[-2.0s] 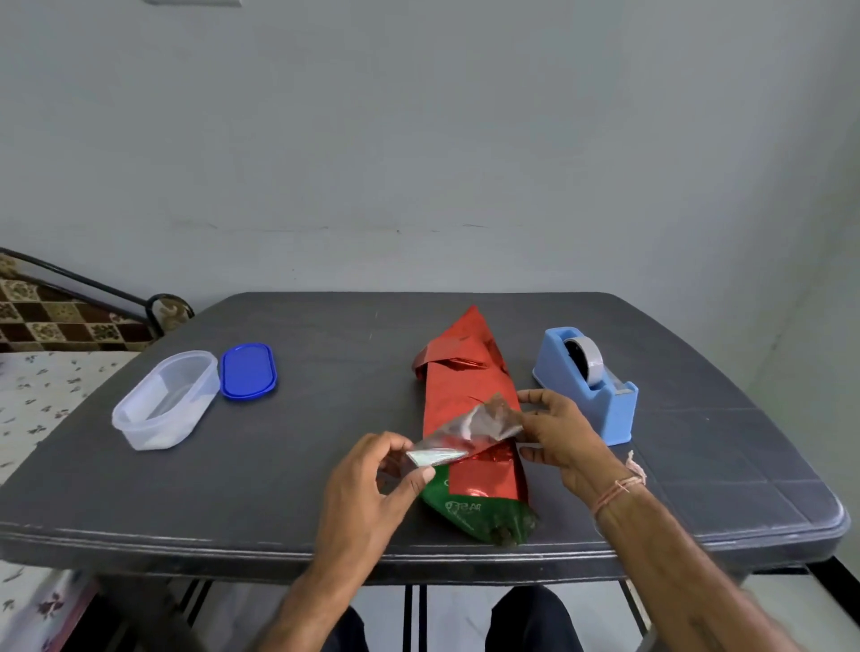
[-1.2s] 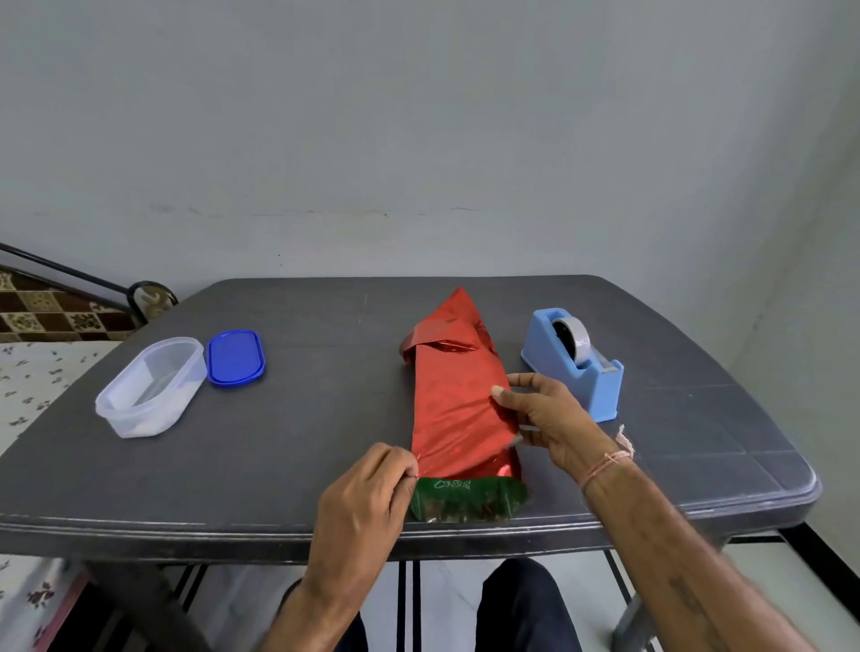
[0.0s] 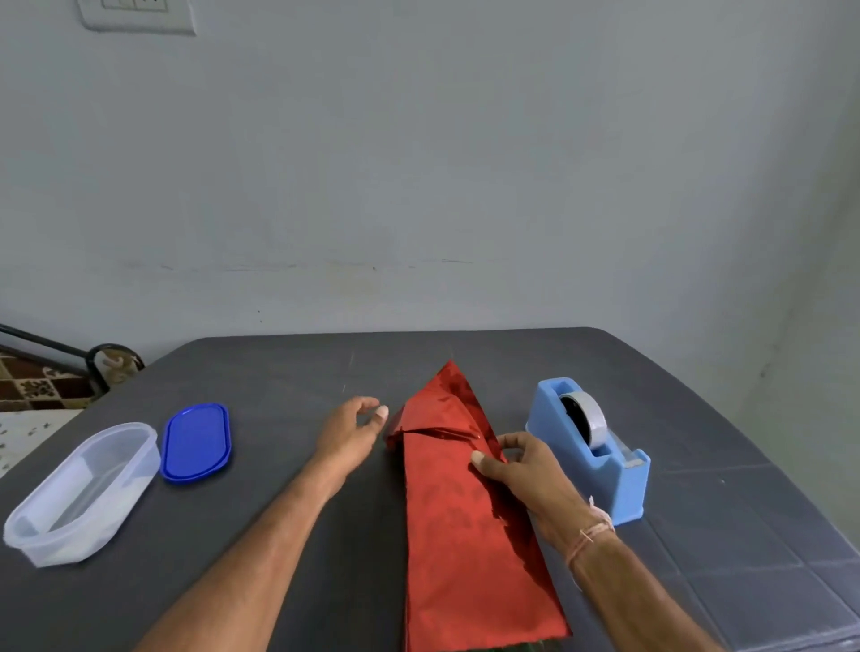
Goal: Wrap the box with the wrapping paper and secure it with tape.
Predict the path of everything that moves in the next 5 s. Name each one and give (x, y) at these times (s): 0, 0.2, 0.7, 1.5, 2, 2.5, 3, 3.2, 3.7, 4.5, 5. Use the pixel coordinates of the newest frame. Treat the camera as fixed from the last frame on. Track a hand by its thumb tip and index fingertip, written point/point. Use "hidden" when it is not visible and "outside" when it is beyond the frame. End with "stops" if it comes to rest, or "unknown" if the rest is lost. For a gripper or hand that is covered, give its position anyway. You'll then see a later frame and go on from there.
green box in red wrapping paper: (465, 518) (461, 504) (460, 502) (462, 505) (456, 514) (449, 520) (450, 509) (453, 505) (451, 500) (451, 506) (457, 520)
left hand: (382, 408)/(380, 405) (393, 394)/(402, 400) (412, 389)/(411, 398) (409, 408)/(376, 406) (460, 468)/(438, 446) (438, 455)/(426, 440) (433, 431)/(421, 427) (415, 419)/(413, 428) (402, 409)/(405, 416) (405, 404)/(392, 413) (450, 447)/(428, 429)
right hand: (465, 458)/(487, 448) (466, 459)/(486, 451) (469, 457)/(484, 452) (473, 457)/(484, 460) (477, 459)/(493, 477) (461, 424)/(469, 444) (461, 420)/(473, 431) (470, 416)/(483, 429) (471, 413)/(481, 423) (478, 421)/(488, 436) (480, 405)/(487, 435)

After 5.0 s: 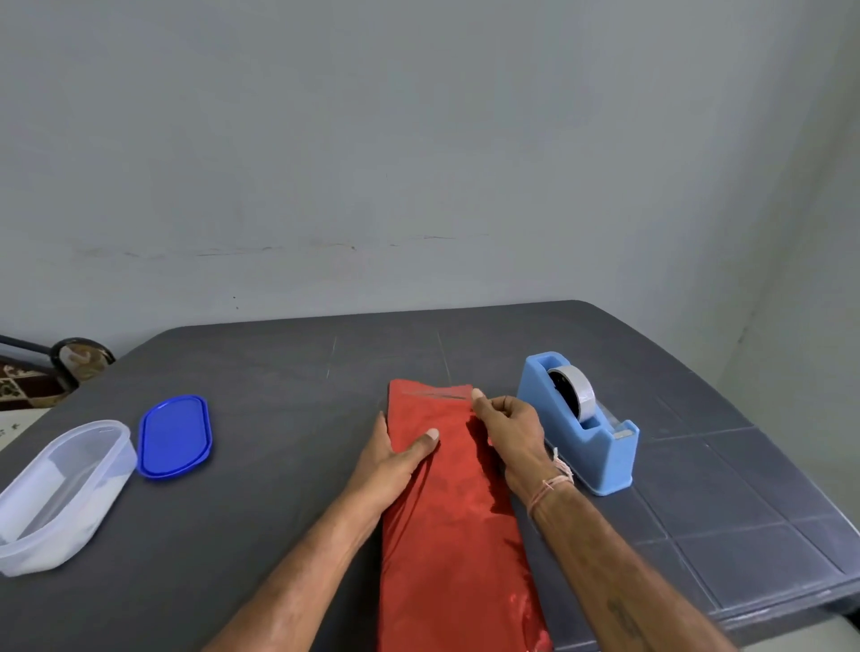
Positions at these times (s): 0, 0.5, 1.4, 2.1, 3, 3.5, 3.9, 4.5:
green box in red wrapping paper: (449, 504) (449, 512) (450, 521) (451, 521) (403, 501) (385, 515) (378, 516) (393, 512)
left hand: (439, 431)/(416, 413) (443, 427)/(378, 396) (449, 446)/(418, 408) (450, 445)/(414, 407) (356, 442)/(342, 419) (346, 475)/(335, 415) (343, 481)/(326, 412) (366, 473)/(343, 407)
right hand: (469, 387)/(477, 416) (467, 437)/(480, 458) (471, 439)/(477, 458) (470, 442)/(472, 462) (364, 405)/(392, 431) (322, 429)/(353, 444) (352, 416)/(367, 390) (379, 430)/(372, 409)

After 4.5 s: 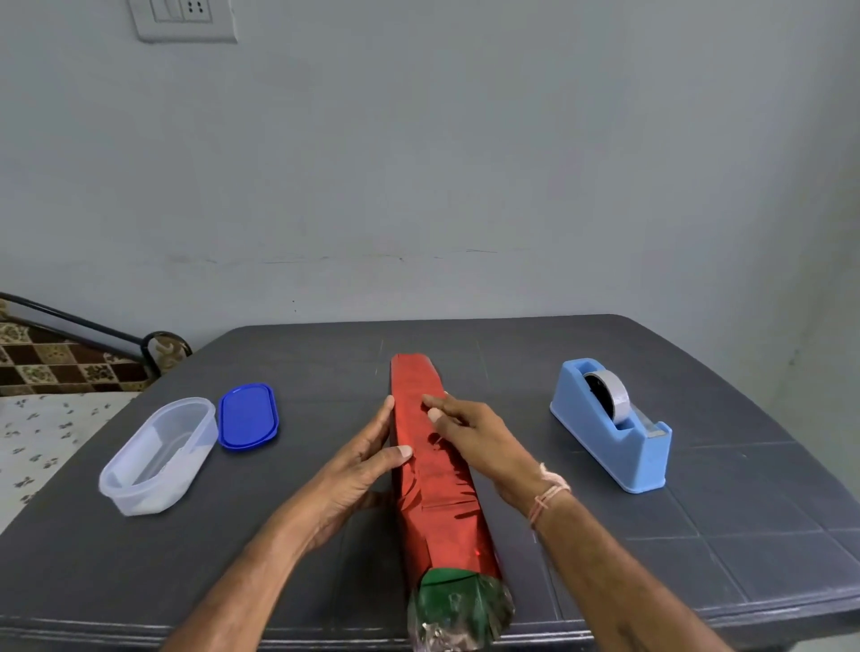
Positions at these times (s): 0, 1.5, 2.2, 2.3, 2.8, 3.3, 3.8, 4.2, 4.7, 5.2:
green box in red wrapping paper: (438, 484) (477, 478) stops
light blue tape dispenser: (610, 425) (610, 425) (610, 425) (610, 425) (610, 425) (610, 425) (610, 425) (610, 425) (588, 419) (576, 414)
left hand: (417, 446)/(396, 392) (470, 466)/(431, 397) (438, 428)/(427, 389) (445, 428)/(432, 386) (447, 435)/(423, 389) (449, 437)/(432, 386) stops
right hand: (428, 413)/(421, 396) (444, 420)/(437, 402) (442, 422)/(436, 406) (443, 422)/(437, 406) (456, 400)/(460, 371) (466, 385)/(473, 369) (591, 396)/(609, 381) (635, 386)/(641, 399) (584, 441)/(616, 433) (584, 413)/(600, 418)

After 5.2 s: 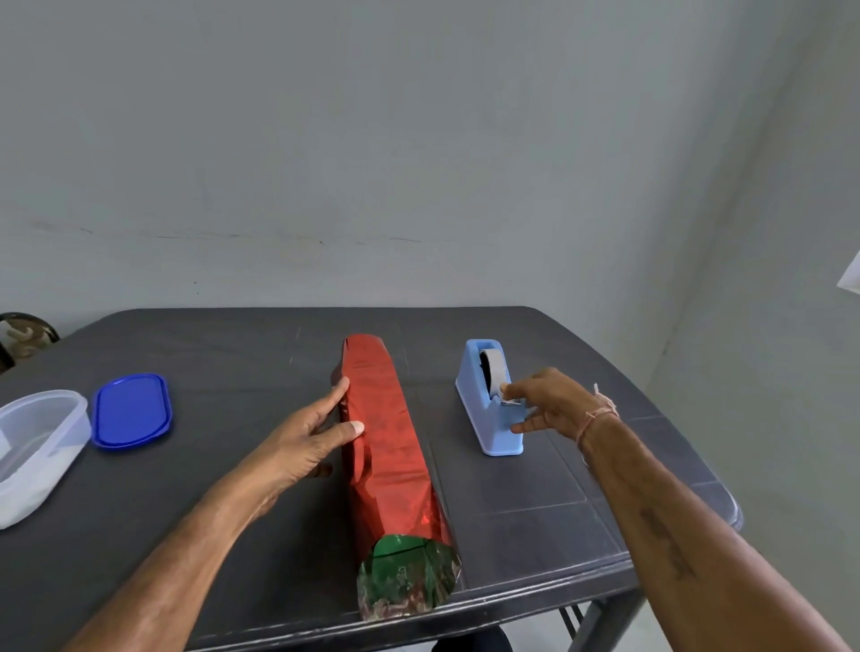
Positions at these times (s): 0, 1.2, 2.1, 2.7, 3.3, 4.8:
piece of clear tape: hidden hidden hidden (509, 413) (502, 436) (352, 404)
right hand: (496, 395)/(511, 400) (506, 398)/(504, 404) (508, 414)/(508, 425) (508, 416)/(506, 428) (499, 436)/(491, 448) (347, 404)/(371, 401)

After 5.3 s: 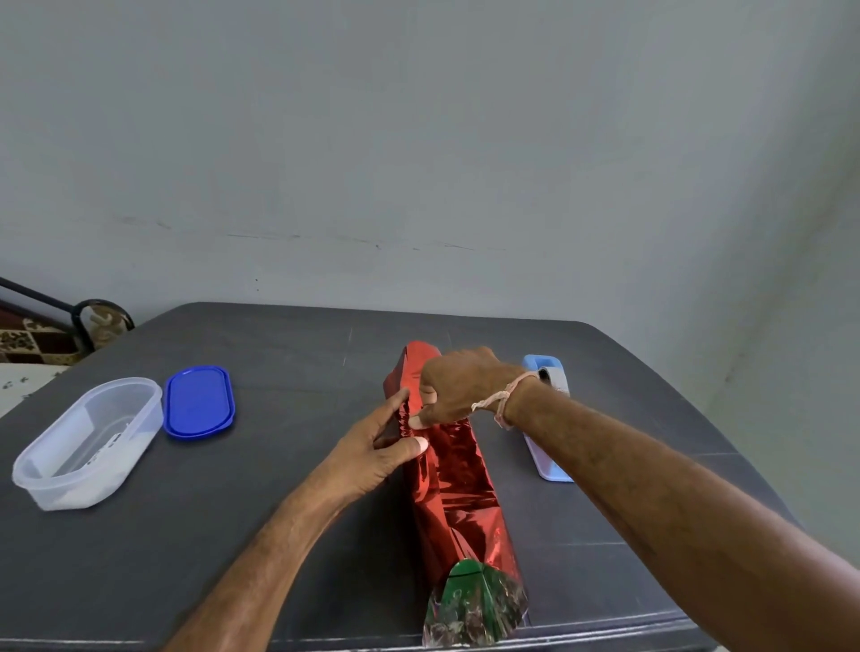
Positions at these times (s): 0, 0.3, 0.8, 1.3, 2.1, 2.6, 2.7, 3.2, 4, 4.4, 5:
right hand: (413, 417)/(434, 400) (423, 417)/(440, 399) (416, 419)/(451, 399) (416, 404)/(446, 400) (525, 382)/(533, 372) (568, 414)/(573, 424) (565, 410)/(573, 420) (569, 414)/(570, 423) (570, 429)/(576, 438) (573, 433)/(569, 451) (570, 444)/(563, 453)

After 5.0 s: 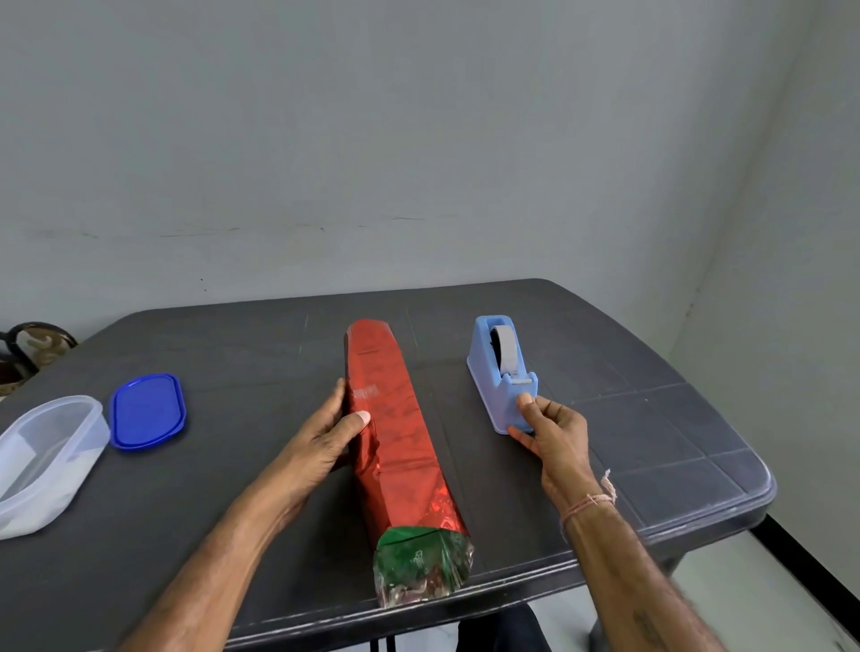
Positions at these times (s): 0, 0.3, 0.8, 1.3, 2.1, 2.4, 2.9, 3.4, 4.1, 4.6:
green box in red wrapping paper: (396, 446) (396, 447) (400, 451) (399, 437) (397, 426) stops
piece of clear tape: (521, 393) (522, 414) (455, 356) (383, 343) (361, 344) (357, 350) (354, 355) (354, 360) (348, 360) (360, 350)
left hand: (367, 411)/(348, 370) (367, 412)/(349, 371) (365, 418)/(351, 365) (359, 375)/(354, 359) (367, 372)/(364, 346) (367, 375)/(365, 350) stops
right hand: (520, 398)/(514, 408) (520, 421)/(516, 431) (466, 362)/(458, 377) (392, 346)/(398, 360) (366, 344)/(378, 350) (361, 348)/(374, 354) (359, 360)/(375, 355) (355, 363)/(373, 348) (360, 361)/(385, 330) (368, 346)/(399, 347)

